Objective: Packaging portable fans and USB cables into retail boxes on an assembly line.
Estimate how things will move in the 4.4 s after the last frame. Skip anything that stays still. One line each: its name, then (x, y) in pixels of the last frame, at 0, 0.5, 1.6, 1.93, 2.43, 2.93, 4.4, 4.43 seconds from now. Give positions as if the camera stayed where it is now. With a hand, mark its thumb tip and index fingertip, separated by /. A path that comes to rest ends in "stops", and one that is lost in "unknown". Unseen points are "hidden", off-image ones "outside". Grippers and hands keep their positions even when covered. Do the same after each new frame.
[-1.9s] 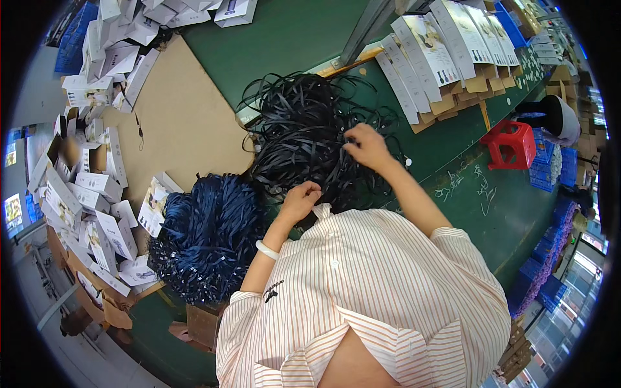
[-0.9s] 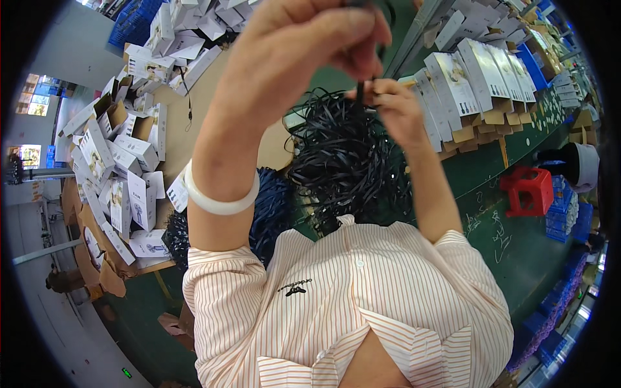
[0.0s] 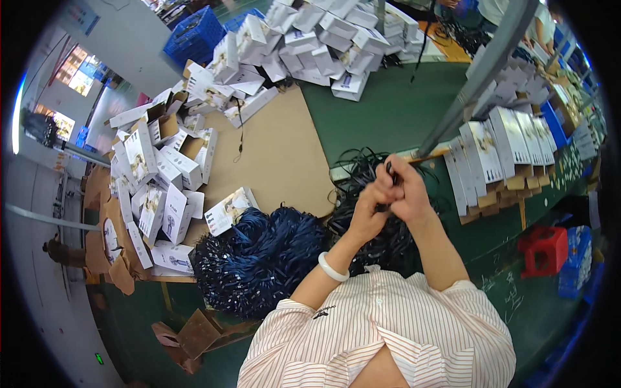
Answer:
black lanyard: (390, 175) (360, 212) (397, 206) (394, 197) (393, 185) (410, 173) hidden hidden
white fan retail box: (231, 210) (231, 210) (236, 210) (241, 199) (248, 133) (318, 179) (402, 206) (402, 202)
left hand: (384, 209)/(390, 192) (351, 202)/(364, 195) (220, 214)/(217, 218) (224, 200)/(222, 197) (229, 160)/(229, 162) (303, 180)/(306, 175) (389, 235)/(395, 232) (388, 232)/(393, 229)
right hand: (396, 158)/(395, 172) (359, 205)/(360, 200) (394, 198)/(389, 197) (388, 185)/(389, 193) (389, 184)/(395, 192) (412, 167)/(410, 167) (402, 239)/(412, 227) (404, 239)/(413, 229)

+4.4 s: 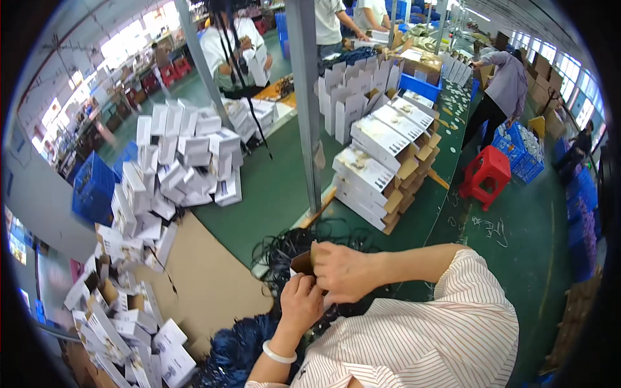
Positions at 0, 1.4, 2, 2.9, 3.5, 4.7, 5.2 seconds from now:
white fan retail box: (306, 271) (368, 160) (371, 165) (374, 167) (368, 165) stops
black lanyard: hidden hidden hidden hidden hidden (321, 171) (256, 231)
left hand: (318, 295)/(319, 290) (323, 313)/(326, 305) (323, 317)/(324, 309) (315, 312)/(314, 304) (293, 273)/(293, 273) (291, 232)/(295, 234) (189, 213)/(193, 217)
right hand: (328, 295)/(331, 282) (394, 184)/(397, 180) (392, 185)/(393, 180) (401, 179)/(400, 179) (372, 220)/(371, 218) (310, 123)/(306, 138) (290, 229)/(291, 242)

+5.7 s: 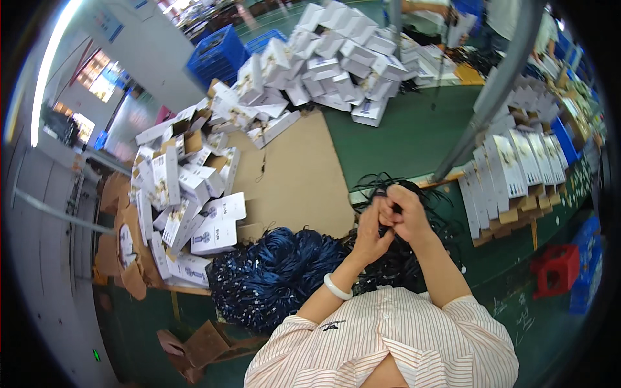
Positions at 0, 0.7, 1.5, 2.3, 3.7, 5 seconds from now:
black lanyard: (388, 202) (406, 216) (373, 220) (398, 190) (398, 224) hidden
white fan retail box: (277, 60) (277, 60) (277, 60) (277, 60) (371, 235) (476, 239)
left hand: (394, 231)/(385, 203) (403, 234)/(396, 200) (360, 215)/(374, 213) (354, 172)/(353, 168) (354, 271)/(338, 234) (423, 271)/(422, 236)
right hand: (397, 188)/(399, 202) (404, 193)/(410, 207) (372, 215)/(375, 211) (396, 193)/(393, 185) (405, 229)/(392, 215) (482, 250)/(478, 236)

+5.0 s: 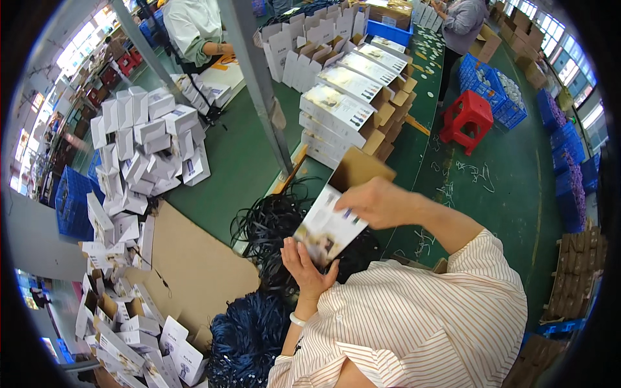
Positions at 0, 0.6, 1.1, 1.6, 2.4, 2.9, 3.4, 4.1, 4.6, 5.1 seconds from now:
white fan retail box: (335, 215) (392, 51) (379, 55) (384, 56) (378, 53) stops
black lanyard: hidden hidden hidden hidden (304, 204) (242, 189) (173, 219) (219, 273) (236, 316) (221, 302)
left hand: (334, 260)/(300, 242) (314, 256)/(294, 241) (316, 243)/(303, 232) (315, 244)/(305, 236) (305, 270)/(298, 261) (248, 216)/(255, 219) (59, 163)/(84, 123) (250, 294)/(198, 302) (230, 306)/(224, 296) (211, 309)/(217, 292)
right hand: (358, 208)/(341, 203) (416, 57)/(416, 50) (401, 62)/(402, 56) (410, 54)/(413, 55) (303, 199)/(306, 197) (246, 177)/(244, 180) (164, 162)/(160, 182) (204, 265)/(215, 269) (215, 317)/(209, 314) (219, 299)/(215, 298)

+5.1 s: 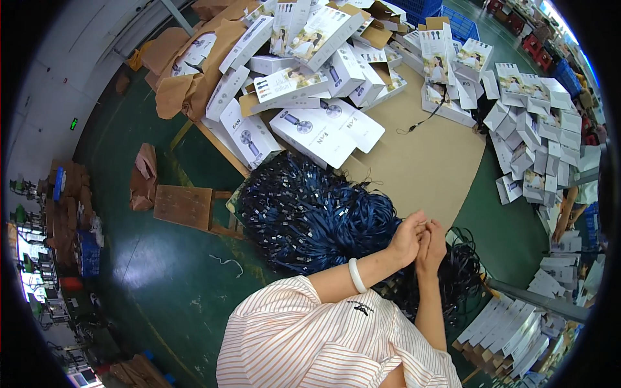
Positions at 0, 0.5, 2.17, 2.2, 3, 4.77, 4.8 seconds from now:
black lanyard: (426, 229) (459, 268) hidden hidden hidden hidden hidden
white fan retail box: (325, 35) (334, 25) (432, 290) (431, 294) (503, 362) hidden hidden
left hand: (421, 215)/(430, 220) (351, 55)/(322, 23) (392, 305)/(417, 265) (393, 307)/(417, 268) (405, 308)/(432, 294) (412, 294)/(428, 283) (420, 288)/(438, 276)
right hand: (432, 230)/(431, 223) (467, 257)/(463, 255) (448, 303)/(457, 286) (444, 306)/(453, 287) (484, 384)/(489, 384) (483, 271)/(477, 274) (485, 274)/(480, 277)

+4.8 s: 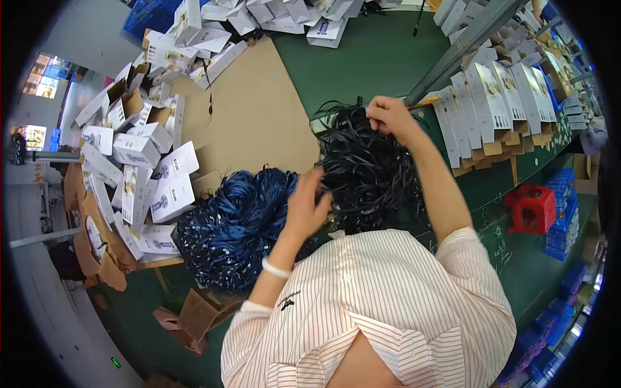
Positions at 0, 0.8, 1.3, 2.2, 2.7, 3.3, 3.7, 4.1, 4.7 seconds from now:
black lanyard: (372, 116) (317, 77) (327, 154) (293, 199) (305, 177) (320, 158) (358, 159) (357, 166) (353, 176)
white fan retail box: (135, 194) (135, 194) (135, 194) (135, 194) (135, 194) (135, 194) (134, 193) (137, 202) (239, 234)
left hand: (326, 195)/(322, 172) outside (307, 200)/(310, 188) (290, 191)/(296, 183) (293, 182)/(312, 174) (242, 189)/(246, 179) (141, 216)/(131, 226) (141, 228)/(138, 227) (175, 230)/(169, 210)
right hand: (368, 112)/(370, 118) (332, 61)/(310, 74) (349, 83)/(348, 98) (276, 200)/(282, 196) (298, 173)/(301, 170) (309, 145)/(317, 156) (344, 138)/(352, 154) (343, 153)/(351, 161) (336, 155)/(345, 168)

